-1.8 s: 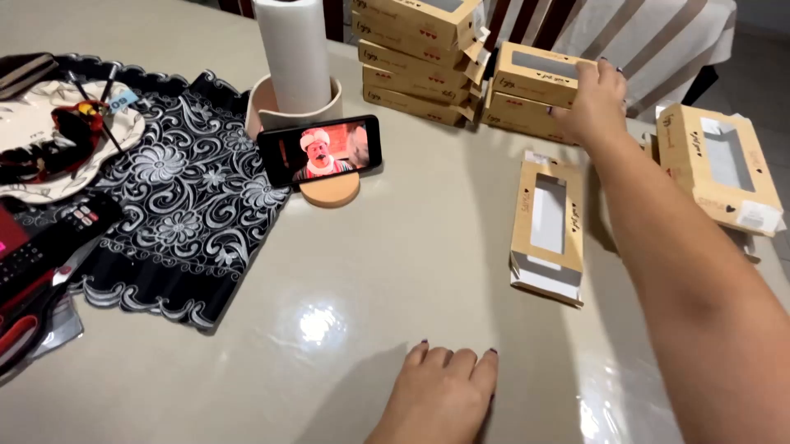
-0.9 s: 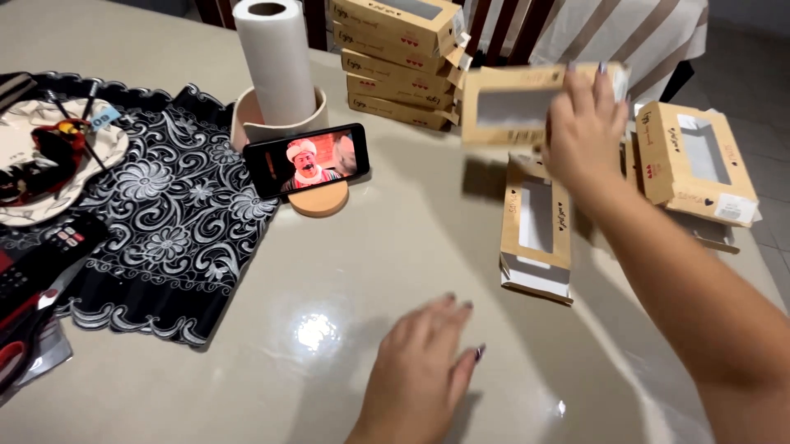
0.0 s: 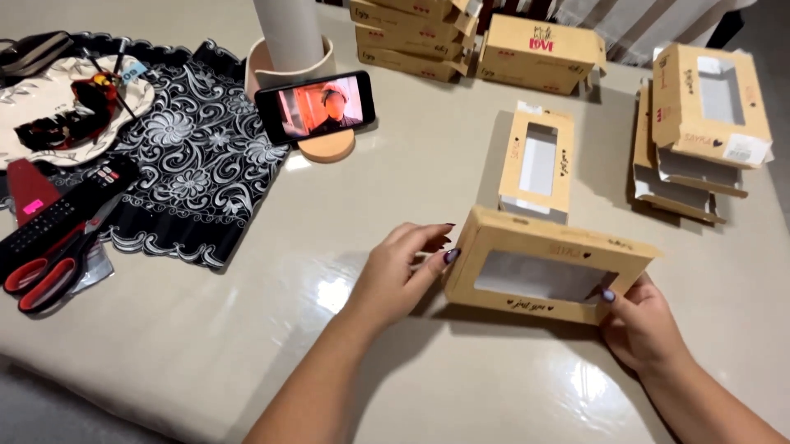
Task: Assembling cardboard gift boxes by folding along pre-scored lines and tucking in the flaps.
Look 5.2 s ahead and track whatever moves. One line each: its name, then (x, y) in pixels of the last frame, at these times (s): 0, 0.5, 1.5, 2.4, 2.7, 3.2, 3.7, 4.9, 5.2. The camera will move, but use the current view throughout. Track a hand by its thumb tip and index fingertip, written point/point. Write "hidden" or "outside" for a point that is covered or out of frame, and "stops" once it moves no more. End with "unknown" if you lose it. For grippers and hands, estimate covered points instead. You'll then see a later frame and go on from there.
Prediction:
kraft gift box with window: (549, 269) (547, 271) (551, 267) (540, 264) (534, 279) (536, 294) (536, 312) (563, 252) (561, 261)
left hand: (441, 253)/(450, 227) (442, 273)/(456, 247) (424, 266)/(435, 208) (440, 254)/(451, 216) (440, 256)/(454, 216) (432, 246)/(450, 233) (446, 271)/(469, 258) (448, 272)/(458, 280) (463, 294)/(480, 294)
right hand: (605, 294)/(607, 257) (600, 291)/(603, 254) (610, 281)/(602, 250) (604, 298)/(589, 261) (598, 303)/(587, 269) (602, 297)/(575, 266) (598, 296)/(582, 271) (624, 271)/(622, 242) (620, 272)/(614, 238)

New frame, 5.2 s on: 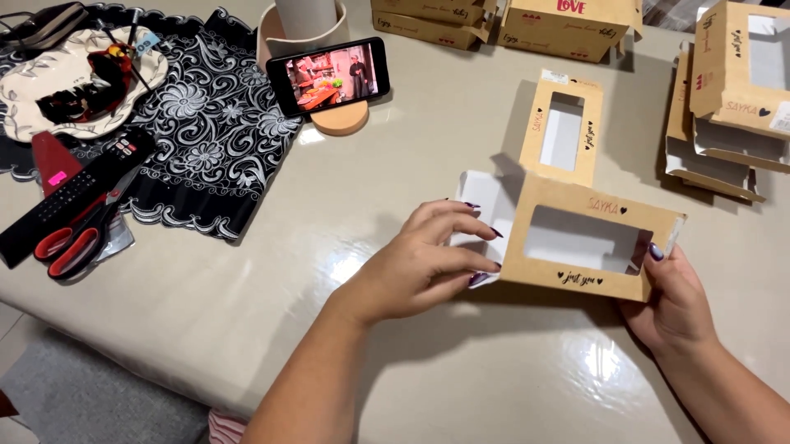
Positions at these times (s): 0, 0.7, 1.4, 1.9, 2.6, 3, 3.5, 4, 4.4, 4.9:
kraft gift box with window: (580, 239) (577, 242) (551, 343) (559, 275) (550, 302) (550, 308) (536, 267) (528, 341) (531, 307) (583, 114)
left hand: (475, 270)/(493, 271) (494, 281)/(472, 270) (492, 349)/(517, 326) (530, 308)/(511, 265) (515, 287)/(521, 262) (516, 285)/(526, 288) (498, 260)/(511, 261) (503, 259)/(518, 261) (480, 231)/(494, 231) (460, 220)/(477, 223)
right hand: (643, 253)/(638, 218) (644, 263)/(611, 220) (629, 308)/(629, 257) (588, 305)/(558, 283) (617, 322)/(553, 305) (572, 318)/(549, 295) (564, 345)/(536, 332) (568, 335)/(537, 335) (567, 322)/(548, 305) (614, 113)/(650, 82)

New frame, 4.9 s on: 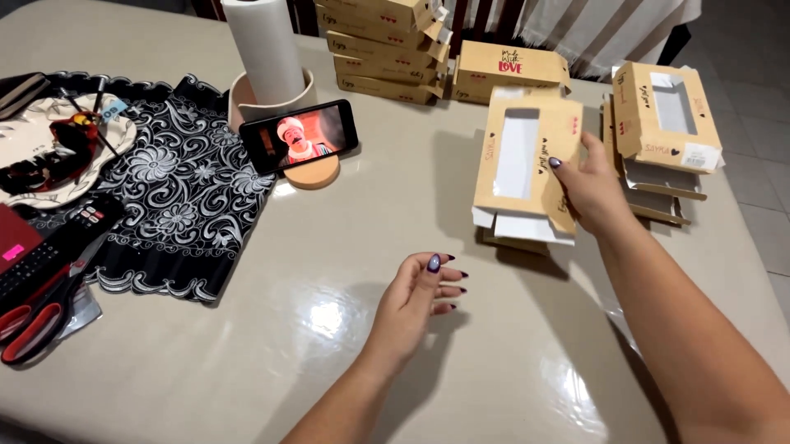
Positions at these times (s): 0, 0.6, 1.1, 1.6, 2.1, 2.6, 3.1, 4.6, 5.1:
kraft gift box with window: (528, 160) (502, 175) (505, 177) (500, 176) (499, 177) (511, 169) (507, 175) (548, 171) (552, 175)
flattened kraft gift box with window: (516, 244) (516, 244) (516, 244) (516, 244) (516, 244) (516, 244) (516, 244) (511, 193) (507, 181)
left hand: (432, 264)/(448, 264) (461, 282)/(473, 289) (475, 301)/(482, 303) (480, 312)/(491, 311) (490, 317)/(495, 317) (488, 314)/(494, 314) (489, 319)/(495, 319) (485, 315)/(493, 310) (481, 323)/(465, 315)
right hand: (554, 159)/(579, 132) (534, 174)/(521, 156) (540, 178)/(524, 162) (477, 191)/(476, 164) (464, 200)/(460, 179) (466, 193)/(470, 166) (462, 200)/(462, 181) (508, 165)/(511, 147) (539, 96)/(541, 86)

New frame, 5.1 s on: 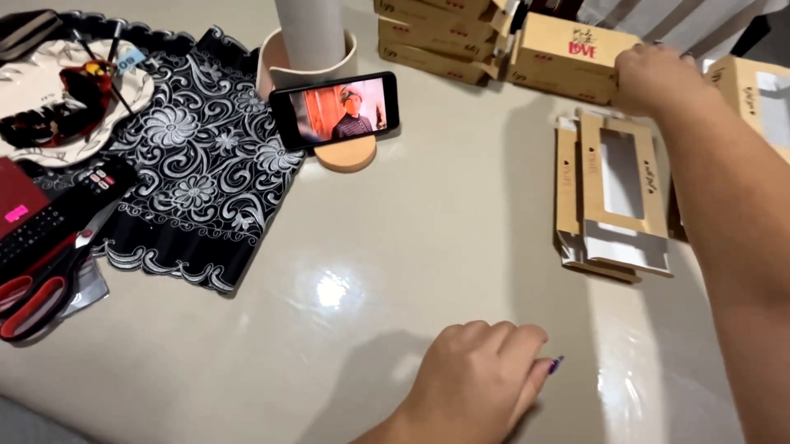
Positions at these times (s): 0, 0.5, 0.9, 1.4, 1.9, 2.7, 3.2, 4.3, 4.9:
kraft 'Made With Love' gift box: (575, 52) (584, 45) (583, 45) (583, 46) (575, 43) (574, 42) (645, 49) (600, 333) (588, 315)
left hand: (545, 364)/(528, 353) (550, 369)/(532, 370) (546, 369)/(535, 364) (539, 366)/(523, 367) (536, 365)/(519, 367) (533, 362)/(514, 362) (502, 309)/(502, 272) (492, 312)/(486, 277) (489, 309)/(475, 257)
right hand: (625, 91)/(627, 80) (619, 92)/(587, 91) (632, 80)/(636, 41) (646, 68)/(672, 49) (640, 62)/(629, 67) (640, 60)/(637, 67) (714, 57)/(726, 69) (661, 392)/(634, 326) (632, 367)/(615, 329)

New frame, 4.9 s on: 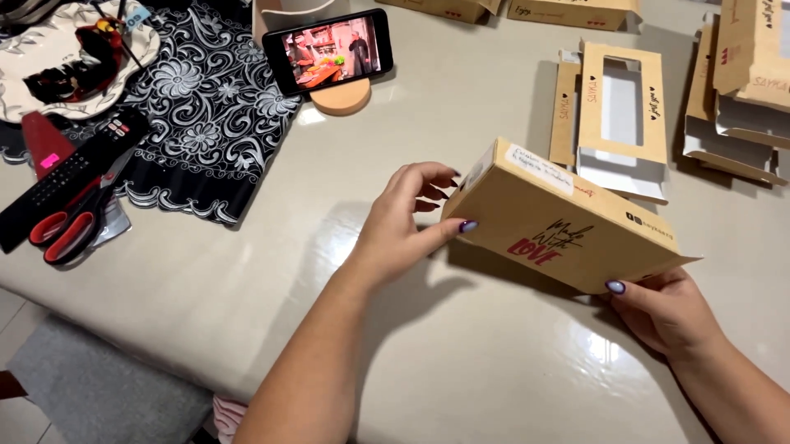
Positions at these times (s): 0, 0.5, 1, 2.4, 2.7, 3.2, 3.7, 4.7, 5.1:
left hand: (463, 223)/(452, 176) (472, 218)/(474, 183) (458, 206)/(470, 181) (451, 218)/(464, 172) (442, 217)/(458, 165) (448, 214)/(468, 161) (438, 209)/(465, 156) (457, 217)/(481, 172) (450, 200)/(452, 145)
right hand: (615, 288)/(602, 255) (613, 285)/(608, 239) (623, 268)/(615, 223) (624, 265)/(617, 222) (623, 267)/(611, 227) (626, 260)/(610, 225) stops

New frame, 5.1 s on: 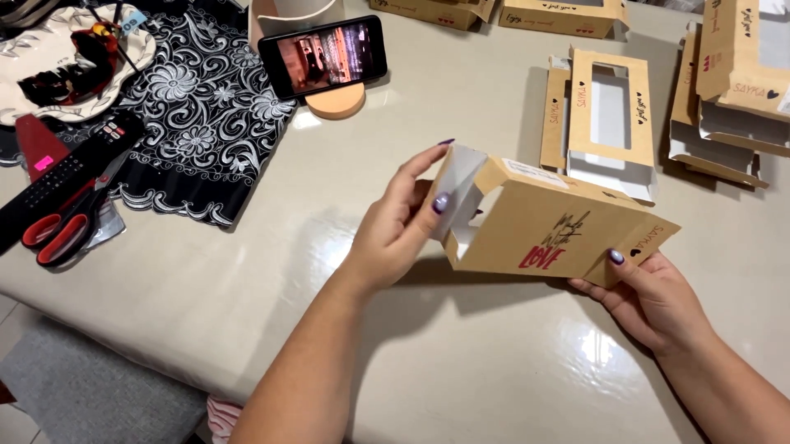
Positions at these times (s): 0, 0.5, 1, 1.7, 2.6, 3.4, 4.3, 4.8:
kraft 'Made With Love' gift box: (558, 224) (561, 273) (564, 267) (578, 207) (603, 192) (545, 258) (546, 284) (533, 307)
left hand: (441, 200)/(443, 147) (447, 222)/(456, 242) (454, 208)/(454, 228) (469, 238)/(481, 219) (474, 247)/(479, 194) (438, 204)/(444, 185) (434, 265)/(441, 262) (495, 316)/(519, 294)
right hand: (616, 257)/(602, 226) (623, 292)/(611, 250) (635, 303)/(619, 253) (650, 247)/(638, 208) (668, 236)/(653, 211) (635, 267)/(606, 246) (639, 258)/(617, 234) (634, 269)/(618, 240)

